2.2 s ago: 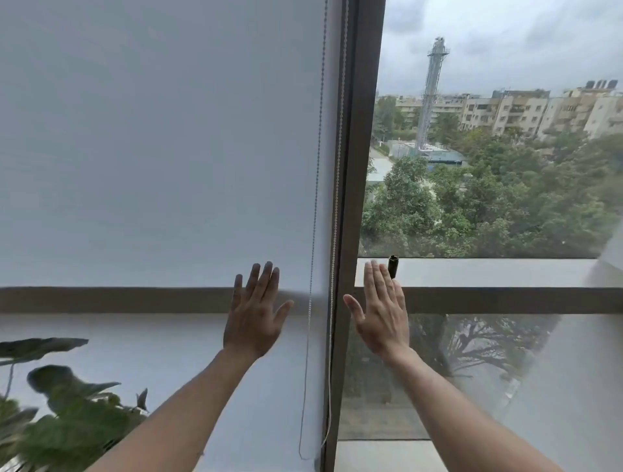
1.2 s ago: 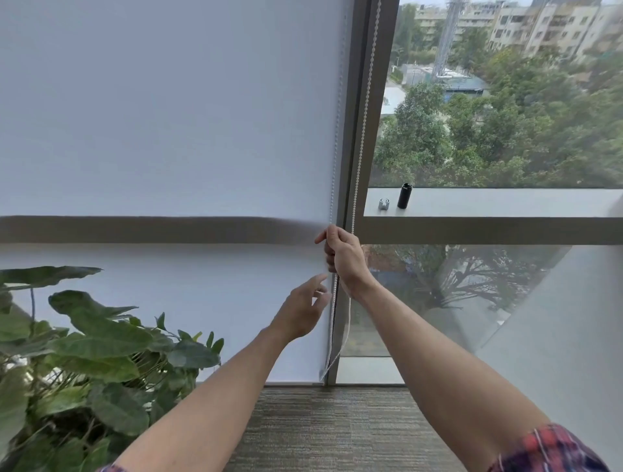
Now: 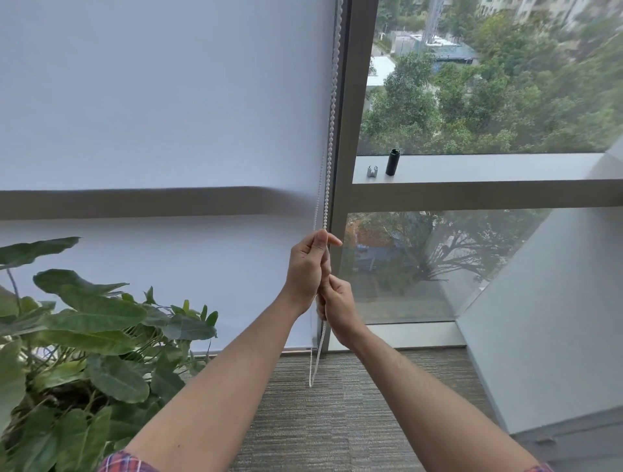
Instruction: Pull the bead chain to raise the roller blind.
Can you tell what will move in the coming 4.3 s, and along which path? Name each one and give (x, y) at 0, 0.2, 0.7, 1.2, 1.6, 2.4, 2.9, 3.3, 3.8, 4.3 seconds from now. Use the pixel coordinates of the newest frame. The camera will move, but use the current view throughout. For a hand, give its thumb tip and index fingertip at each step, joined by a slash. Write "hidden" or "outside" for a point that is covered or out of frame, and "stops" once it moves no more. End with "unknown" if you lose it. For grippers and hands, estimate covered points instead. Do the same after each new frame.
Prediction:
white bead chain: (325, 224) (325, 227) (335, 240) (345, 221) (337, 239) (336, 241) (351, 211) (347, 246) (341, 236) (349, 222)
white roller blind: (164, 175) (153, 182) (169, 183) (173, 184) (169, 174) (162, 175) (145, 173) (166, 174) (159, 172) (145, 171)
left hand: (322, 232)/(338, 245) (322, 238)/(335, 256) (328, 326)/(336, 345) (336, 317)/(345, 339) (311, 275)/(320, 273) (332, 267)/(346, 289) (338, 304)/(345, 329) (318, 271)/(334, 273) (337, 247)/(352, 269) (341, 265)/(355, 281)
right hand: (319, 271)/(317, 294) (316, 285)/(320, 301) (341, 212)/(307, 227) (350, 212)/(345, 252) (333, 273)/(328, 311) (362, 221)/(328, 229) (355, 210)/(338, 254) (346, 271)/(325, 300) (329, 292)/(327, 317) (359, 169)/(322, 180)

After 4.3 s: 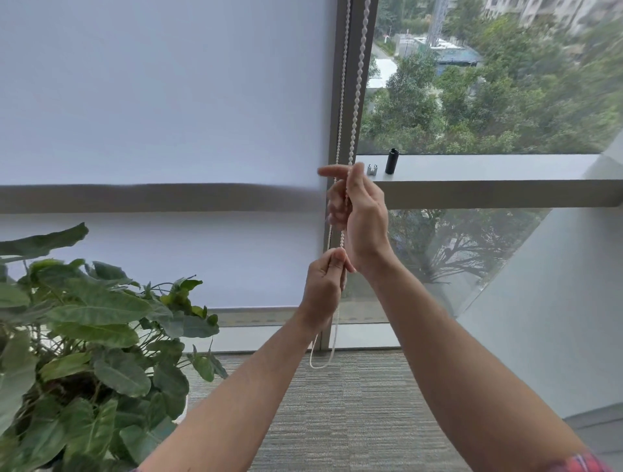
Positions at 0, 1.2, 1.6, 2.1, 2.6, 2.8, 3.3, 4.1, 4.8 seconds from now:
white bead chain: (346, 214) (341, 211) (339, 209) (349, 187) (336, 206) (337, 203) (332, 204) (333, 191) (336, 190)
white roller blind: (164, 156) (173, 132) (169, 127) (165, 118) (157, 103) (157, 100) (155, 92) (157, 68) (152, 55)
left hand: (339, 257)/(352, 271) (335, 224)/(353, 248) (334, 234)/(348, 257) (331, 292)/(342, 307) (326, 214)/(347, 217) (334, 221)/(349, 239) (326, 262)/(334, 276) (311, 209)/(334, 215) (333, 223)/(341, 244)
right hand: (355, 164)/(321, 174) (327, 278)/(321, 304) (371, 172)/(332, 181) (350, 178)/(333, 211) (329, 248)/(321, 277) (325, 268)/(321, 294) (357, 182)/(323, 194) (331, 228)/(316, 257) (359, 190)/(336, 195)

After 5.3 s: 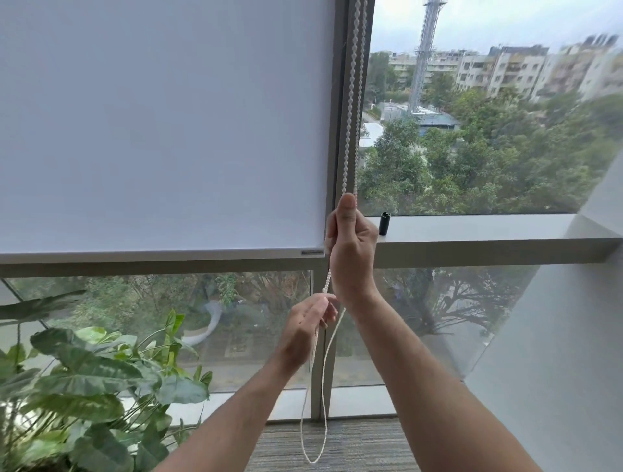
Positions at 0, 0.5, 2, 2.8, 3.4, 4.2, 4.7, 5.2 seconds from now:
white bead chain: (339, 238) (329, 227) (340, 184) (342, 153) (343, 137) (360, 45) outside outside
white roller blind: (165, 130) (147, 90) outside outside outside outside hidden hidden
left hand: (325, 299)/(341, 311) (320, 194)/(350, 209) (340, 113)/(366, 139) (335, 222)/(352, 243) (345, 50)/(384, 73) (360, 125)/(376, 161) outside outside
right hand: (349, 195)/(331, 237) (328, 273)/(317, 311) (340, 231)/(328, 265) (363, 6)/(348, 74) (339, 166)/(336, 217) outside outside outside/(356, 4)

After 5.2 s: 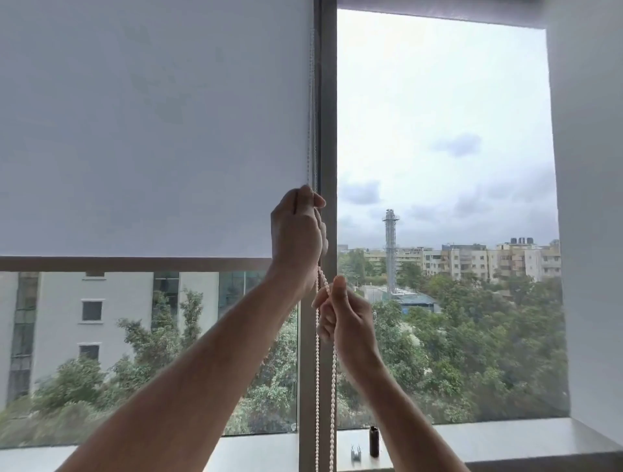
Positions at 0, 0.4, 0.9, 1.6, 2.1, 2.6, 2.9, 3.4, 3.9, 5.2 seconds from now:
white bead chain: (319, 263) (325, 242) (322, 223) (324, 214) (320, 198) (317, 180) (321, 177) (317, 174) (337, 155) (317, 151)
white roller blind: (156, 135) (145, 103) (155, 85) (154, 54) (149, 25) (145, 1) outside outside outside outside
left hand: (305, 192)/(323, 207) (323, 273)/(341, 291) (301, 259)/(323, 278) (308, 151)/(333, 163) (315, 232)/(332, 247) (295, 238)/(317, 236) (304, 123)/(327, 147) (314, 95)/(331, 107) (338, 180)/(355, 201) (305, 79)/(330, 84)
right hand: (337, 276)/(316, 309) (326, 169)/(306, 180) (325, 172)/(310, 196) (316, 247)/(304, 271) (332, 127)/(311, 133) (319, 162)/(305, 165) (315, 200)/(303, 213) (353, 187)/(315, 210) (344, 60)/(318, 91) (355, 134)/(321, 182)

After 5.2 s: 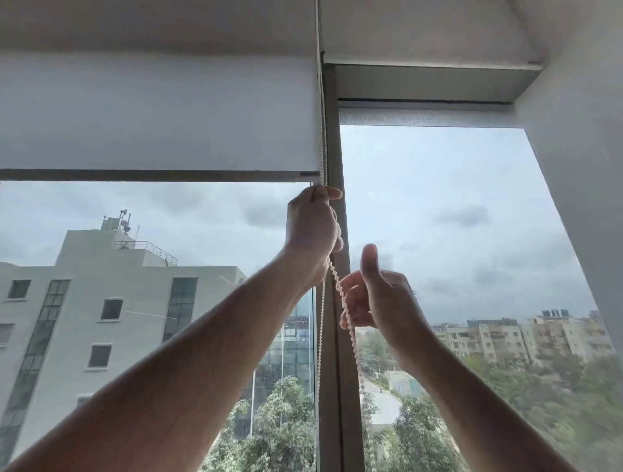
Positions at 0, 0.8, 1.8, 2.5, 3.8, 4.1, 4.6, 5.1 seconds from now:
white bead chain: (331, 258) (328, 260) (340, 265) (344, 255) (341, 225) (352, 212) (335, 217) (347, 199)
white roller blind: (159, 91) (151, 72) (171, 57) (157, 35) (153, 21) (137, 6) outside outside
left hand: (316, 196)/(340, 199) (330, 290)/(350, 308) (332, 215)/(353, 206) (344, 277)/(370, 303) (333, 179)/(354, 189) (351, 225)/(370, 239) (330, 250)/(343, 282) (326, 154)/(343, 180)
right hand: (368, 246)/(337, 291) (337, 196)/(318, 209) (347, 282)/(336, 317) (344, 179)/(329, 204) (337, 256)/(327, 282) (365, 194)/(337, 216) (335, 205)/(306, 188) (342, 216)/(322, 227)

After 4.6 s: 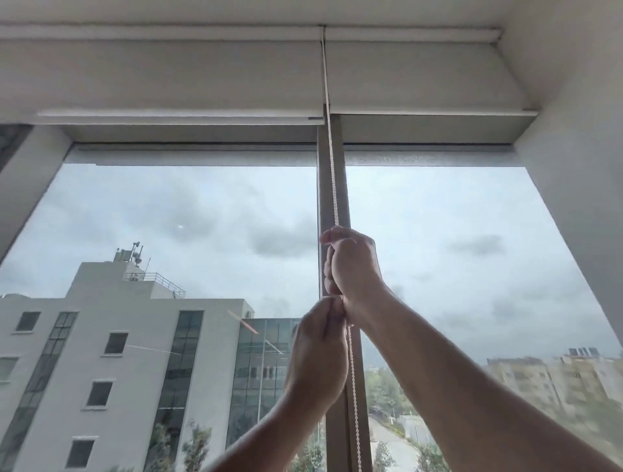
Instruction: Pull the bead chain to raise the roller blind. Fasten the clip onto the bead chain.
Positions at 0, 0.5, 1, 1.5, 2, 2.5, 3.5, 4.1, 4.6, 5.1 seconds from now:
white bead chain: (341, 268) (352, 250) (355, 254) (340, 310) (348, 401) outside outside outside outside outside
white roller blind: (162, 82) (176, 72) (166, 61) (195, 81) hidden hidden hidden hidden hidden hidden
left hand: (336, 300)/(349, 335) (331, 208)/(348, 231) (350, 249)/(372, 261) (339, 301)/(352, 301) (349, 367)/(354, 365) outside outside outside outside outside
right hand: (341, 255)/(313, 240) (348, 267)/(328, 279) (343, 328)/(347, 355) (336, 381)/(332, 394) (343, 434)/(339, 450) outside outside outside outside outside

